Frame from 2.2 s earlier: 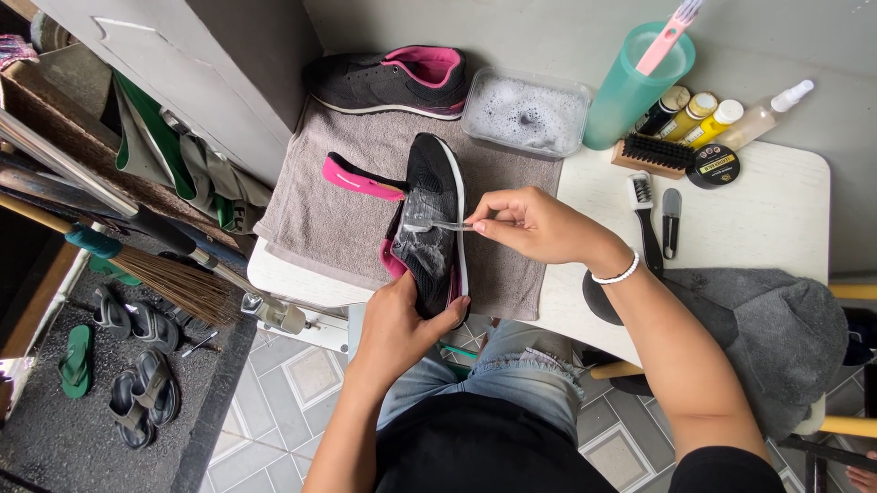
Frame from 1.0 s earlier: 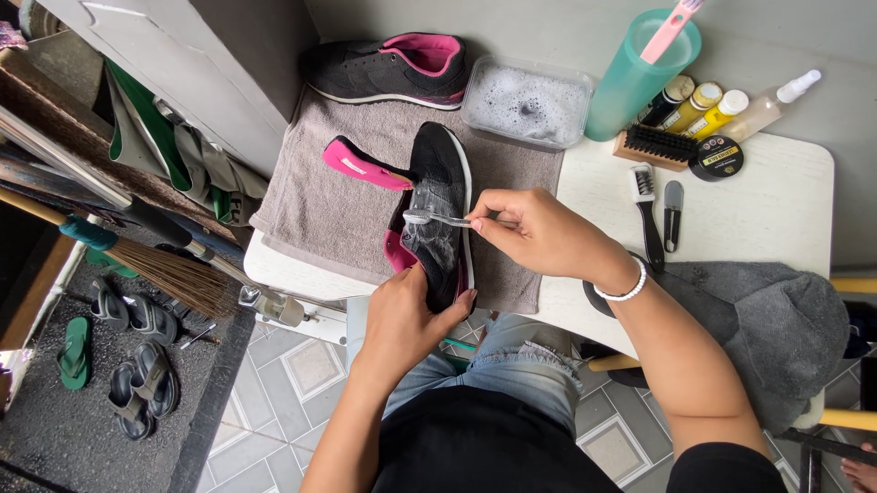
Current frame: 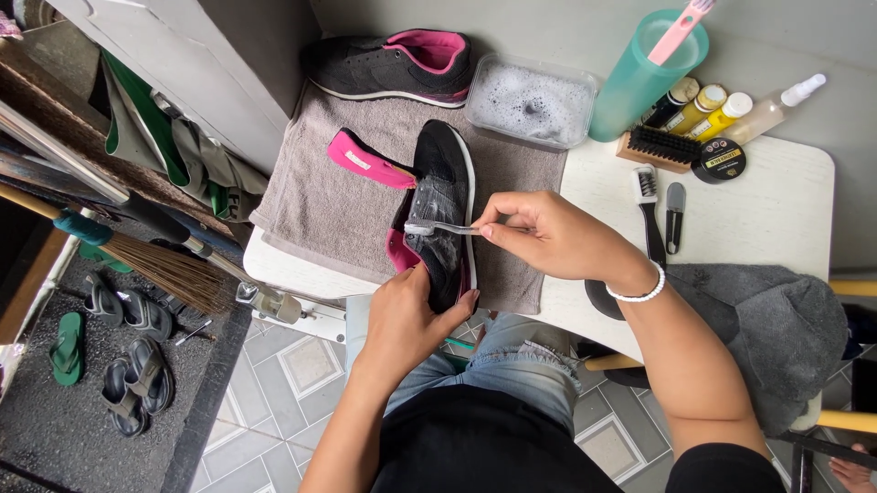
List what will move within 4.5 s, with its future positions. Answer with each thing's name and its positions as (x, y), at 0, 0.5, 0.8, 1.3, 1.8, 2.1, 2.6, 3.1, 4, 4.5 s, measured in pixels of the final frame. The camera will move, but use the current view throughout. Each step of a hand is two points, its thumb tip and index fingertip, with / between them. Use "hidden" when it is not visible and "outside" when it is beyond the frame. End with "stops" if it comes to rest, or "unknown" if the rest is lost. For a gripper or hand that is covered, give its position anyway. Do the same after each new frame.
clear gray toothbrush: (448, 227) (459, 204) (451, 239) (462, 214) (462, 264) (465, 232) (474, 223) (447, 245) (449, 228) (470, 229)
right hand: (488, 226)/(484, 242) (495, 217)/(484, 220) (484, 246)/(473, 252) (495, 234)/(486, 232) (497, 280)/(486, 278) (493, 259)/(482, 256) (503, 250)/(492, 246) (476, 265)/(469, 269) (478, 239)/(471, 249) (504, 250)/(492, 251)

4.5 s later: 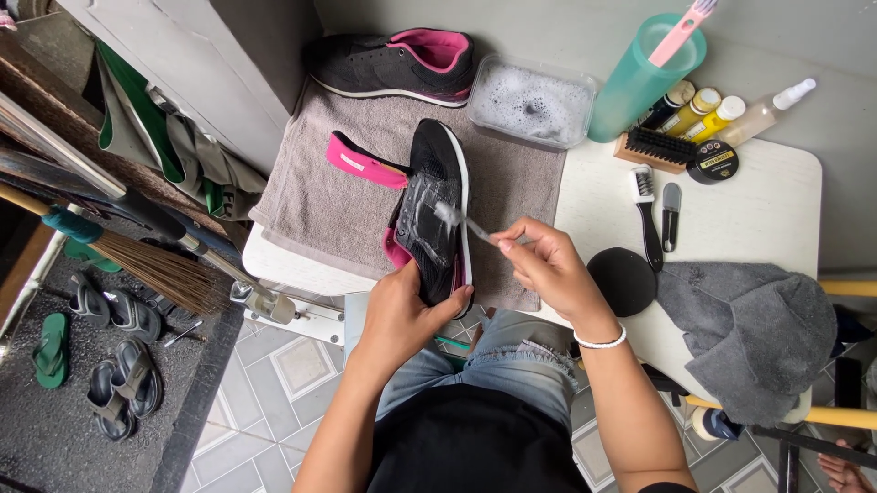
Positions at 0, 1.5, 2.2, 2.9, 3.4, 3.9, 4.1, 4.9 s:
clear gray toothbrush: (471, 226) (456, 247) (453, 206) (467, 214) (455, 249) (457, 204) (447, 228) (572, 152)
right hand: (505, 247)/(493, 248) (487, 270)/(481, 273) (486, 224)/(480, 229) (503, 231)/(489, 231) (489, 268)/(482, 273) (490, 228)/(482, 230) (479, 244)/(472, 249) (584, 179)/(583, 170)

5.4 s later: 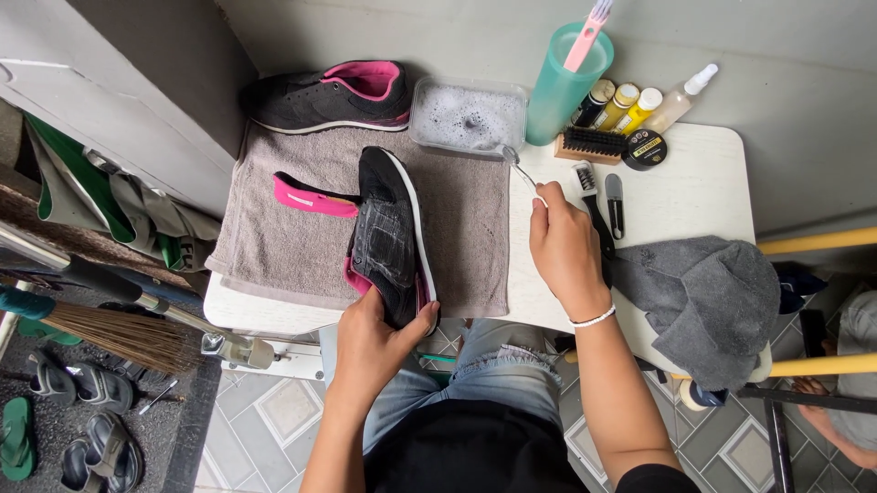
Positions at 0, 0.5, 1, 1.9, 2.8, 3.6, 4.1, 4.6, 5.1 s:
clear gray toothbrush: (523, 175) (502, 160) (506, 183) (429, 212) (399, 242) (396, 246) (399, 226) (400, 228) (396, 234)
right hand: (541, 203)/(539, 196) (523, 189)/(520, 184) (519, 214)/(519, 205) (469, 220)/(459, 220) (440, 235)/(442, 261) (438, 243)/(427, 255) (440, 225)/(427, 228) (438, 224)/(426, 235) (433, 229)/(425, 243)

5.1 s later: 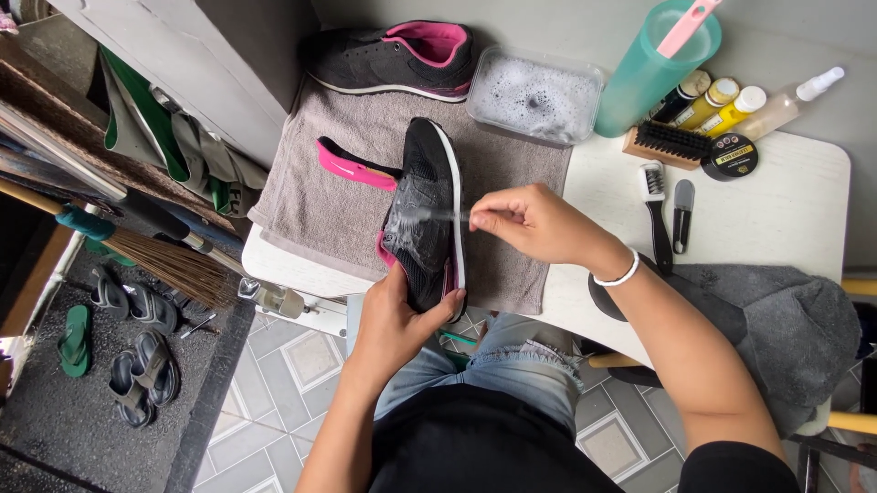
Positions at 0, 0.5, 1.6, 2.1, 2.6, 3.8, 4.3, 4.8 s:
clear gray toothbrush: (438, 215) (445, 233) (458, 200) (464, 205) (460, 191) (444, 190) (441, 210) (453, 200)
right hand: (478, 216)/(467, 228) (475, 225)/(465, 237) (493, 203)/(483, 216) (499, 203)/(493, 218) (497, 196)/(489, 207) (484, 197)/(475, 205) (480, 212)/(469, 223) (489, 201)/(480, 207)

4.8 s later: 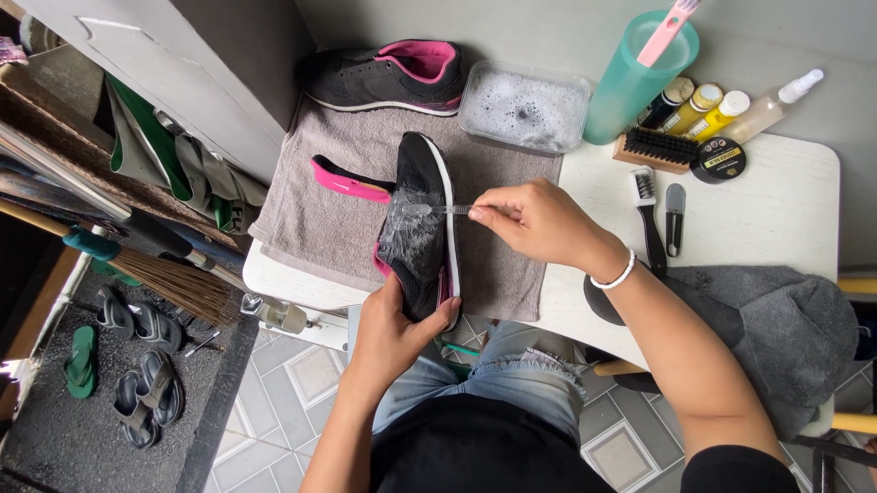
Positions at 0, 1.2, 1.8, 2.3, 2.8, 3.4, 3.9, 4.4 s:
clear gray toothbrush: (445, 210) (441, 251) (429, 250) (440, 262) (438, 269) (447, 238) (445, 241) (429, 217)
right hand: (480, 209)/(472, 216) (469, 246)/(460, 259) (459, 245)/(453, 256) (468, 252)/(456, 260) (467, 260)/(455, 267) (477, 233)/(468, 242) (475, 235)/(472, 248) (465, 224)/(459, 243)

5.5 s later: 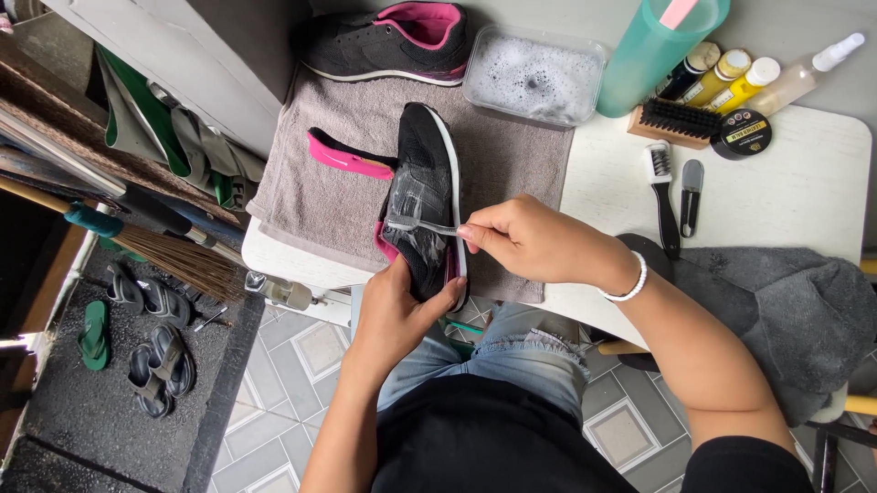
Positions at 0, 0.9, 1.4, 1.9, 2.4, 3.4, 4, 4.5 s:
black and pink sneaker: (423, 200) (411, 206) (413, 207) (411, 205) (405, 207) (405, 207) (412, 206) (415, 205)
clear gray toothbrush: (430, 226) (431, 228) (428, 205) (434, 205) (428, 231) (444, 232) (435, 238) (434, 198)
right hand: (471, 228)/(473, 257) (474, 227)/(476, 259) (463, 218)/(468, 238) (473, 209)/(471, 238) (469, 236)/(476, 258) (483, 229)/(495, 255) (470, 233)/(485, 258) (467, 200)/(489, 231)

